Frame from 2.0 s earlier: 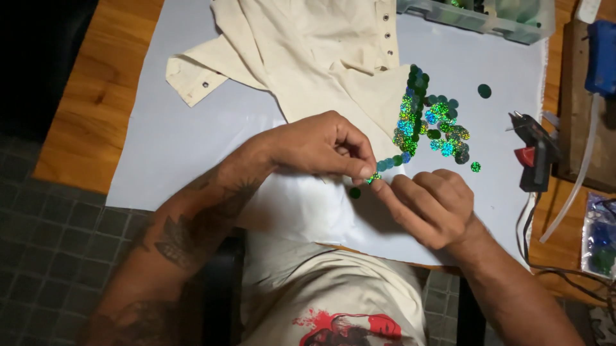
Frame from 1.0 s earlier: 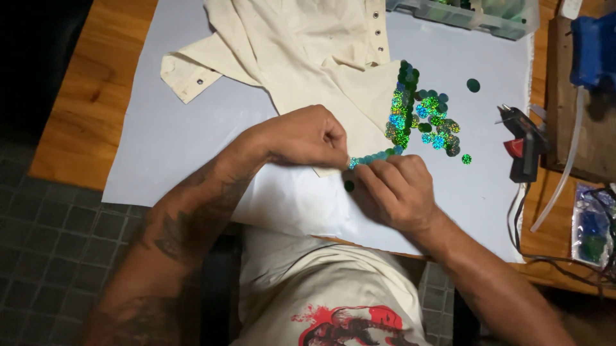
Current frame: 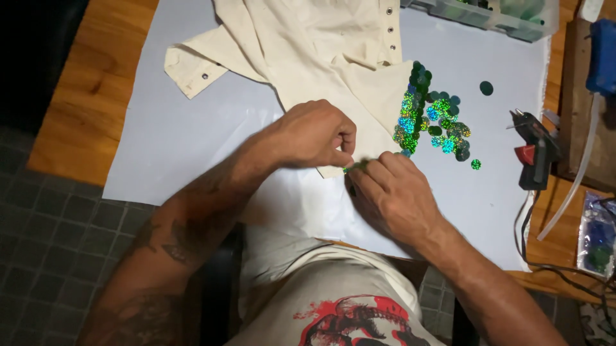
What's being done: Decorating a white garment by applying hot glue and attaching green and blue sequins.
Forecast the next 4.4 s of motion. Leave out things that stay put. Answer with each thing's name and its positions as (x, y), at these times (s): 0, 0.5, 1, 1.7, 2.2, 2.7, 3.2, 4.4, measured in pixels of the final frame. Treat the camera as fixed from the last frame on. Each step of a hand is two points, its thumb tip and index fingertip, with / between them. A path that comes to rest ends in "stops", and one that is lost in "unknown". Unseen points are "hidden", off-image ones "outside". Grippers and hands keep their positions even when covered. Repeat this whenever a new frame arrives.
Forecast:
green-blue holographic sequin: hidden hidden (439, 146) (380, 169) (355, 168) (356, 155) (348, 157) (352, 167)
left hand: (348, 160)/(341, 157) (345, 165)/(342, 163) (356, 161)/(342, 154) (355, 157)/(338, 170) (343, 171)/(351, 165) (348, 158)/(356, 160) (342, 164)/(351, 169) (344, 161)/(369, 150)
right hand: (352, 178)/(354, 175) (427, 155)/(426, 143) (446, 154)/(449, 145) (395, 177)/(396, 173) (366, 168)/(365, 169) (366, 169)/(369, 163) (363, 173)/(375, 152) (363, 169)/(361, 172)

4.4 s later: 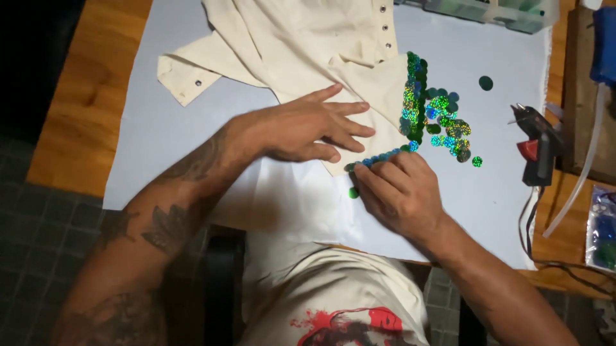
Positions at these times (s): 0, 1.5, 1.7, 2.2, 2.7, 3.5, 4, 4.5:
right hand: (359, 171)/(357, 174) (361, 178)/(343, 173) (367, 179)/(352, 171) (475, 159)/(474, 146) (437, 116)/(431, 107) (349, 167)/(351, 166) (346, 166)/(351, 164) (359, 175)/(356, 170)

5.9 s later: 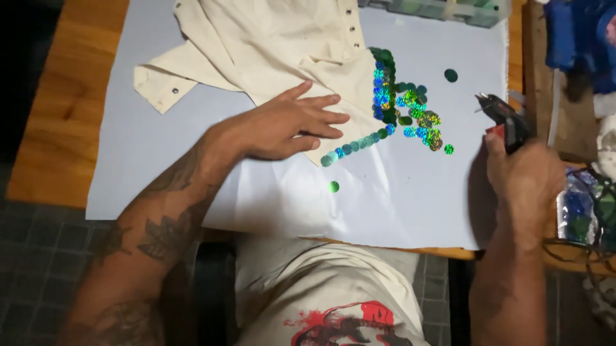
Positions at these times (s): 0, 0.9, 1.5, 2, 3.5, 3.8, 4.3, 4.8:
black hot glue gun with red trigger: (506, 119) (430, 156) (364, 152) (361, 155) (355, 155) (354, 161) (353, 171) (355, 177)
long translucent glue stick: (555, 113) (555, 113) (555, 113) (555, 113) (601, 164) (489, 189) (160, 265) (280, 249)
left hand: (318, 143)/(341, 137) (318, 157)/(333, 145) (316, 157)/(335, 146) (316, 158)/(335, 147) outside/(585, 225) (537, 186)/(549, 166) (385, 224)/(391, 216) (368, 216)/(382, 197)
right hand: (489, 132)/(523, 161) (407, 186)/(399, 176) (357, 163)/(380, 192) (353, 170)/(379, 195) (355, 178)/(352, 166) (370, 191)/(359, 177) (355, 190)/(369, 178) (356, 194)/(370, 184)

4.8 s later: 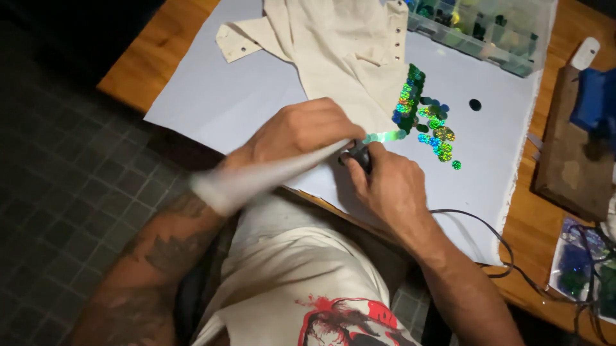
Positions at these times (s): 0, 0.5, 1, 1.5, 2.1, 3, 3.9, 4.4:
black hot glue gun with red trigger: (357, 154) (364, 155) (354, 143) (373, 145) (386, 154) (382, 154) (394, 167) (388, 152)
long translucent glue stick: (274, 171) (427, 243) (423, 234) (448, 229) (449, 212) (454, 200) (516, 229) (509, 198)
left hand: (348, 141)/(365, 137) (362, 142)/(352, 141) (373, 161)/(389, 161) (387, 163)/(401, 172) (406, 156)/(423, 158) (412, 159)/(415, 165) (372, 140)/(383, 159) (377, 136)/(391, 129)
right hand: (352, 163)/(368, 161) (355, 159)/(367, 151) (355, 169)/(369, 154) (370, 166)/(378, 158) (391, 177)/(394, 173) (404, 175)/(407, 169) (436, 183)/(438, 182) (440, 162)/(440, 164)

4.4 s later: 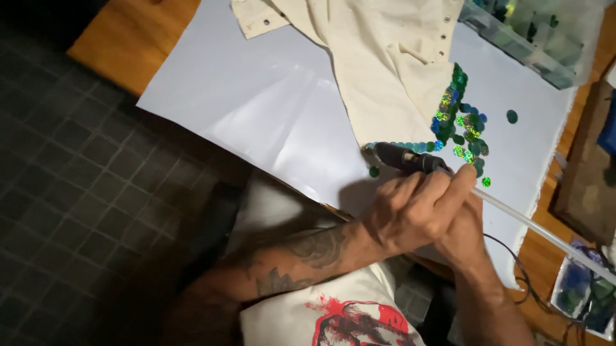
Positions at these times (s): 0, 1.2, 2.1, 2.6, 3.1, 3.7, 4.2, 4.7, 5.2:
black hot glue gun with red trigger: (412, 161) (429, 165) (549, 182) (553, 193) stops
long translucent glue stick: (544, 232) (539, 261) outside outside stops
green-blue holographic sequin: hidden hidden hidden hidden hidden hidden (487, 154) (483, 148) (427, 140)
left hand: (452, 177)/(466, 167) (462, 189)/(473, 185) (398, 102)/(407, 90) (398, 111)/(418, 91) (390, 108)/(409, 89) (391, 107)/(408, 88) (395, 103)/(410, 81) (442, 115)/(450, 105) (424, 135)/(422, 138)
right hand: (471, 180)/(469, 182) (489, 160)/(476, 170) (558, 186)/(561, 231) (489, 121)/(490, 112) (466, 116)/(474, 106) (472, 148)/(481, 130) (491, 157)/(490, 155) (489, 151)/(493, 142) (431, 141)/(438, 130)

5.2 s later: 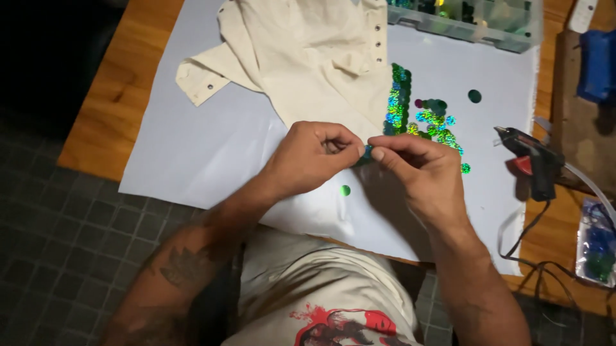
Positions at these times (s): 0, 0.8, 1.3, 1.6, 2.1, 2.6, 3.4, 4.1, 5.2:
long translucent glue stick: (597, 192) (597, 192) (597, 192) (597, 192) (597, 192) (597, 192) (597, 192) (597, 192) outside
white garment with sequin trim: (303, 65) (303, 65) (303, 65) (303, 65) (303, 65) (303, 65) (303, 65) (317, 70) (314, 45)
green-blue holographic sequin: (367, 151) (326, 168) (321, 171) stops
left hand: (361, 149)/(362, 151) (318, 158)/(320, 164) (290, 165)/(313, 169) (294, 168)/(316, 172) (295, 173)/(316, 172) (300, 180)/(317, 174) (288, 178)/(320, 170) (349, 145)/(377, 135) (372, 140)/(399, 118)
right hand: (373, 151)/(375, 139) (334, 178)/(334, 173) (326, 179)/(325, 175) (326, 177)/(323, 174) (360, 197)/(356, 186) (360, 200)/(356, 192) (476, 179)/(472, 178) (390, 178)/(393, 147) (536, 162)/(534, 189)

